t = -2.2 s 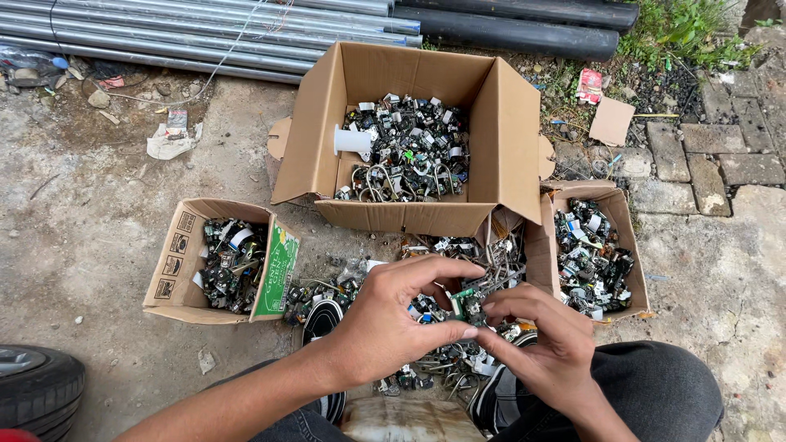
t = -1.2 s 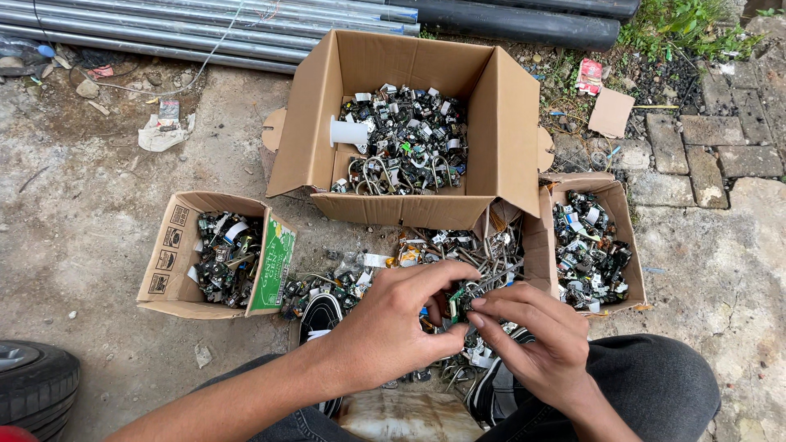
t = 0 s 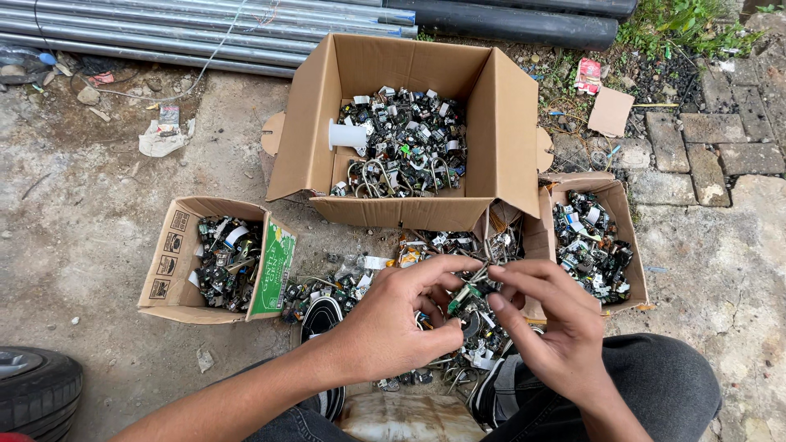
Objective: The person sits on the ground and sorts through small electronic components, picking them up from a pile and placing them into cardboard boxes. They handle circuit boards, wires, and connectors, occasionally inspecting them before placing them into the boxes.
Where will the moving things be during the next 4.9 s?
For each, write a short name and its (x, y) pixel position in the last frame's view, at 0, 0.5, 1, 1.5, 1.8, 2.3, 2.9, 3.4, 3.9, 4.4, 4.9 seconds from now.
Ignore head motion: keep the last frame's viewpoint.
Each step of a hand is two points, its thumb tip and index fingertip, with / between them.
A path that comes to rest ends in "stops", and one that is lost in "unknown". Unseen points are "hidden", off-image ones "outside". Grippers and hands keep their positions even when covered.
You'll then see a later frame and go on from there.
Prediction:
small green circuit board component: (469, 295) (466, 291) (469, 306) (470, 279) (514, 263) hidden hidden hidden hidden hidden hidden
left hand: (453, 325)/(482, 264) (456, 284)/(465, 266) (469, 291)/(466, 300) (472, 257)/(465, 278) (495, 252)/(497, 275) (522, 281)/(517, 286) (540, 273)/(538, 279) (495, 277)/(507, 285) (359, 295)/(367, 313) (317, 292)/(325, 292) (319, 291)/(325, 289)
right hand: (493, 298)/(493, 272) (464, 325)/(481, 314) (457, 328)/(472, 292) (468, 303)/(477, 273) (512, 282)/(508, 251) (584, 282)/(590, 270) (559, 284)/(556, 277) (566, 270)/(554, 257) (443, 336)/(427, 317) (389, 344)/(376, 326) (375, 323)/(365, 315)

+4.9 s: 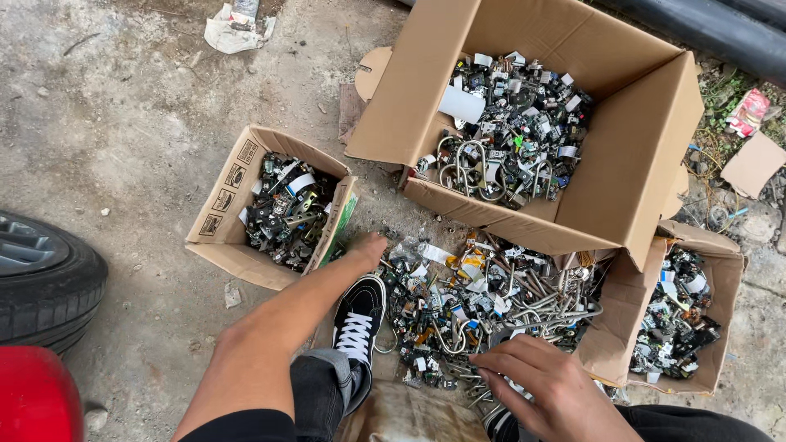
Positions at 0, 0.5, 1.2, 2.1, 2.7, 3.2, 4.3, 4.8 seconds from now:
bent metal rod: hidden hidden (609, 416) (624, 360) (627, 356) (620, 357) (624, 360) (627, 365)
left hand: (366, 259)/(373, 258) (404, 251)/(416, 260) (639, 376)/(634, 377) (611, 326)/(625, 308) (595, 304)/(610, 297) (582, 300)/(603, 291) (594, 304)/(612, 292) (611, 321)/(630, 306)
right hand: (485, 379)/(471, 361) (521, 377)/(510, 361) outside/(701, 374) (682, 438)/(699, 420) outside/(728, 434) outside/(713, 427) outside/(741, 437) outside/(721, 433)

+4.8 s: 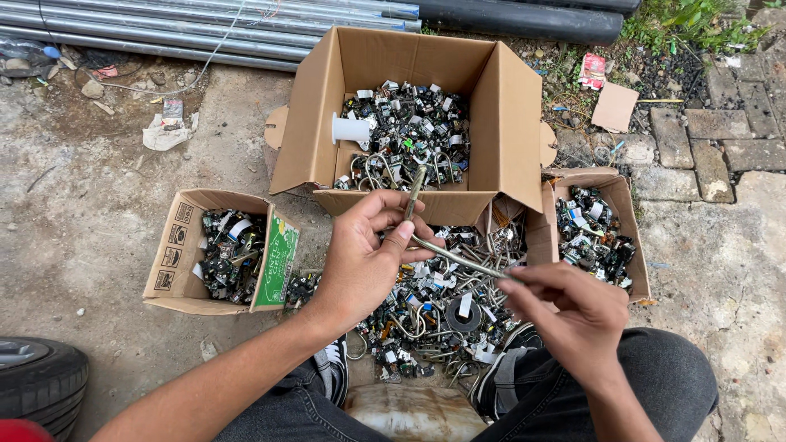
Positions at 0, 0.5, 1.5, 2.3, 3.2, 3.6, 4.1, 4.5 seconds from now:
bent metal rod: (436, 250) (434, 245) (432, 259) (432, 258) (452, 250) (475, 275) (475, 252) (453, 211)
left hand: (414, 224)/(421, 209) (409, 225)/(417, 208) (408, 230)/(416, 213) (408, 232)/(414, 215) (421, 236)/(435, 213) (445, 289)/(453, 292) (453, 288)/(454, 289) (438, 236)/(446, 229)
right hand: (501, 289)/(511, 274) (513, 280)/(511, 279) (508, 304)/(520, 257) (506, 303)/(506, 264) (485, 318)/(489, 284) (482, 288)/(473, 257) (467, 267)/(457, 253) (440, 218)/(434, 214)

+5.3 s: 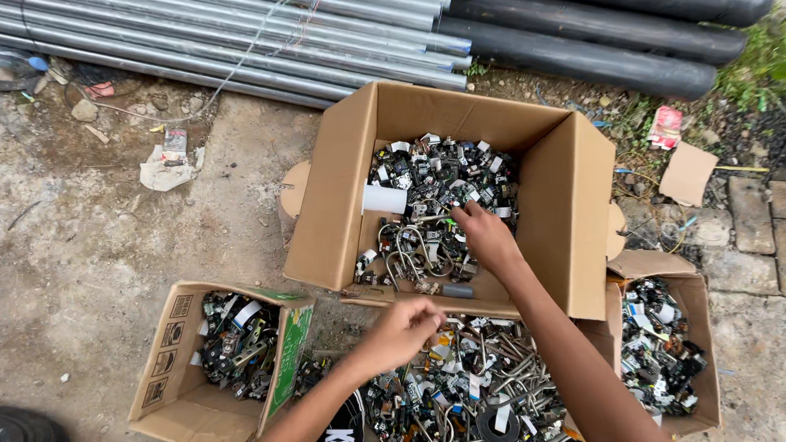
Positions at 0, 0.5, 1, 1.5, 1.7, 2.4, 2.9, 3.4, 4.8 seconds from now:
small gray metal electronic module: hidden hidden hidden hidden hidden hidden (474, 431) outside outside
left hand: (439, 323)/(442, 332) (430, 326)/(437, 331) (419, 413)/(431, 402) (378, 395)/(379, 395) (341, 343)/(354, 340) (355, 334)/(359, 341) (481, 429)/(473, 412) outside outside
right hand: (482, 232)/(461, 221) (471, 221)/(449, 200) (457, 383)/(454, 376) outside outside outside/(451, 439) outside outside outside

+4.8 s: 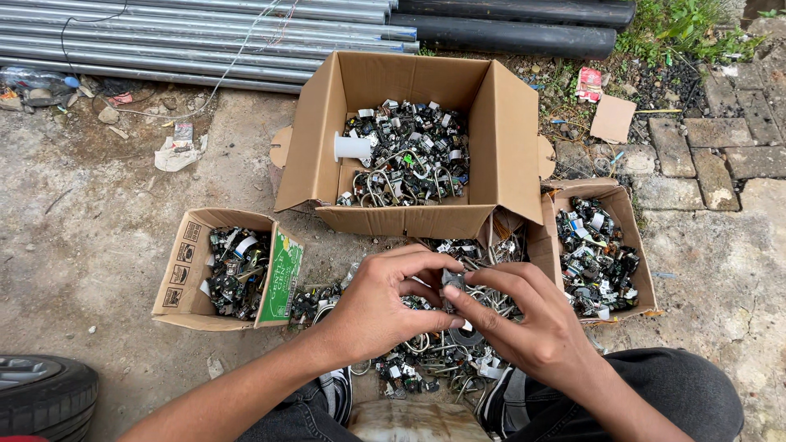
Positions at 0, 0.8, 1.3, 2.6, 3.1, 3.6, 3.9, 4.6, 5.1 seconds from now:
small gray metal electronic module: (452, 287) (450, 290) (452, 291) (454, 291) (452, 288) (454, 297) (458, 296) (468, 290) (478, 295)
left hand: (462, 324)/(465, 272) (455, 318)/(464, 264) (456, 317)/(465, 267) (459, 315)/(468, 260) (462, 322)/(464, 263) (464, 325)/(471, 275) (465, 327)/(473, 271) (465, 313)/(472, 268) (467, 310)/(450, 314)
right hand: (471, 312)/(452, 290) (460, 306)/(463, 279) (464, 307)/(470, 287) (467, 314)/(475, 302) (469, 310)/(462, 294) (470, 309)/(469, 291) (468, 309)/(476, 285) (481, 308)/(480, 279) (469, 323)/(477, 276)

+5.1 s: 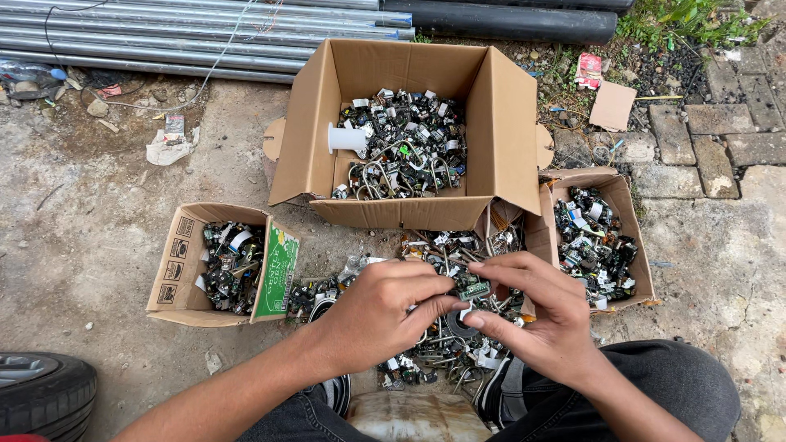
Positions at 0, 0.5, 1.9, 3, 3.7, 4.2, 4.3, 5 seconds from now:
small gray metal electronic module: (474, 289) (476, 284) (478, 278) (471, 297) (470, 293) (458, 286) (456, 284) (277, 272)
left hand: (463, 304)/(446, 307) (467, 307)/(431, 316) (467, 286)/(464, 312) (452, 295)/(467, 295) (449, 295)/(468, 288) (457, 305)/(463, 271) (452, 301)/(457, 269) (280, 285)/(277, 262)
right hand: (465, 317)/(474, 269) (488, 282)/(478, 258) (483, 292)/(484, 270) (467, 323)/(475, 279) (467, 312)/(472, 280) (468, 310)/(477, 285) (468, 304)/(473, 279) (390, 287)/(383, 260)

